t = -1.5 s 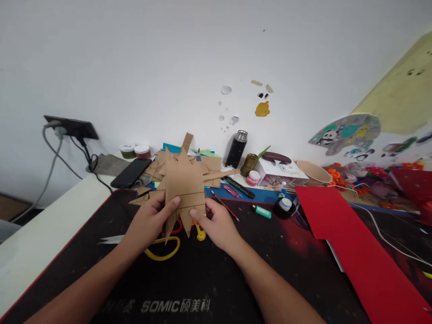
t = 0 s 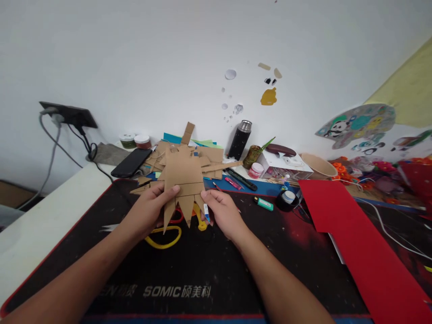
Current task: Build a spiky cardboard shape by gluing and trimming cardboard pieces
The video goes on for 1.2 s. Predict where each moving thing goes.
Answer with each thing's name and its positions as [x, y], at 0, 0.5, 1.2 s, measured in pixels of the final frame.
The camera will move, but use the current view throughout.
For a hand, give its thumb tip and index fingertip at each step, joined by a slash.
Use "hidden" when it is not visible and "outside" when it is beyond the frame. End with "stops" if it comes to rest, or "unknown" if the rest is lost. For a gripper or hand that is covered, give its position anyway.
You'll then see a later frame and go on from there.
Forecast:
spiky cardboard shape: [183, 180] [170, 169] [166, 169]
left hand: [184, 187]/[181, 190] [163, 178]/[157, 185] [171, 175]/[166, 184]
right hand: [200, 189]/[202, 206] [200, 190]/[194, 203] [193, 195]/[185, 211]

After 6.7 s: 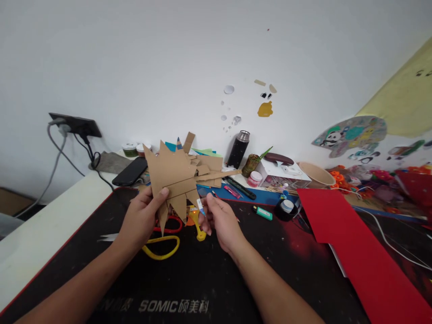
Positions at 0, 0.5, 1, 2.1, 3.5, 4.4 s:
spiky cardboard shape: [172, 180] [176, 184] [167, 191] [156, 184] [153, 183] [157, 184]
left hand: [173, 189]/[170, 188] [161, 185]/[179, 189] [149, 185]/[179, 183] [143, 174]/[163, 173] [133, 175]/[159, 167] [143, 171]/[165, 168]
right hand: [207, 193]/[198, 208] [202, 197]/[201, 213] [197, 200]/[196, 219] [204, 195]/[191, 211] [204, 196]/[197, 205] [204, 196]/[198, 208]

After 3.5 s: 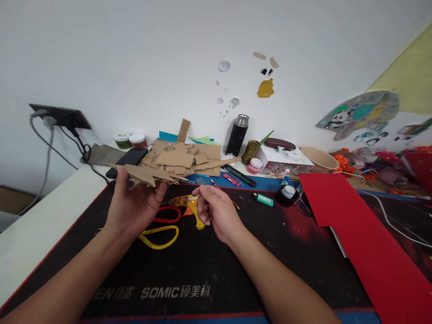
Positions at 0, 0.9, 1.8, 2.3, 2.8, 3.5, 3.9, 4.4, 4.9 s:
spiky cardboard shape: [146, 174] [149, 174] [143, 167] [151, 167] [155, 163] [150, 171] [149, 172] [146, 171] [134, 166]
left hand: [123, 166]/[151, 157] [130, 161]/[157, 157] [160, 179]/[160, 170] [158, 174]/[155, 173] [160, 180]/[164, 176] [154, 183]/[165, 178] [153, 180]/[164, 167] [150, 176]/[158, 166] [137, 163]/[152, 163]
right hand: [200, 185]/[194, 195] [200, 185]/[195, 197] [194, 193]/[193, 205] [193, 190]/[187, 206] [186, 194]/[186, 211] [187, 197]/[184, 213] [188, 196]/[185, 214] [188, 196]/[185, 212] [201, 187]/[204, 197]

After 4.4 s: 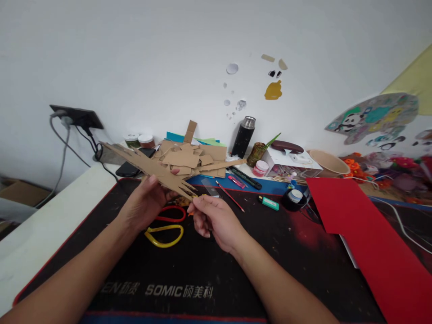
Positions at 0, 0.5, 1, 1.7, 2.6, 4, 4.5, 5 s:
spiky cardboard shape: [154, 170] [143, 165] [138, 166] [130, 163] [143, 167] [146, 170] [148, 171] [153, 174]
yellow hot glue gun: [187, 202] [187, 202] [197, 204] [197, 194] [211, 188] [208, 194] [208, 195] [203, 201]
left hand: [157, 175]/[165, 166] [145, 163]/[159, 163] [140, 162]/[153, 163] [123, 158]/[142, 164] [132, 163]/[156, 165] [138, 166]/[163, 165] [142, 164]/[165, 167] [139, 163]/[169, 166]
right hand: [194, 197]/[190, 212] [206, 188]/[209, 198] [196, 214]/[205, 212] [197, 196]/[205, 203] [204, 193]/[202, 199] [200, 196]/[194, 213] [199, 197]/[192, 216] [190, 206]/[185, 223]

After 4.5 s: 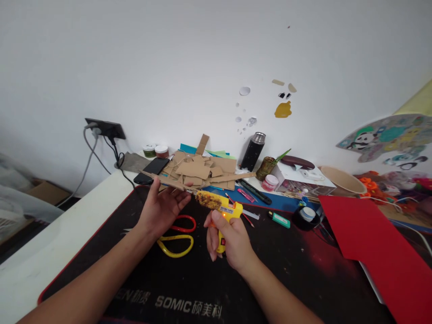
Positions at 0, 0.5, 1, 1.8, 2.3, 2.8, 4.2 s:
spiky cardboard shape: [165, 181] [170, 184] [173, 183] [159, 177] stops
left hand: [161, 174]/[180, 177] [159, 173]/[184, 177] [160, 173]/[185, 179] [153, 171]/[175, 175] [151, 171]/[173, 174] stops
right hand: [213, 209]/[205, 227] [206, 217]/[199, 234] [207, 217]/[198, 233] [212, 209]/[204, 228] stops

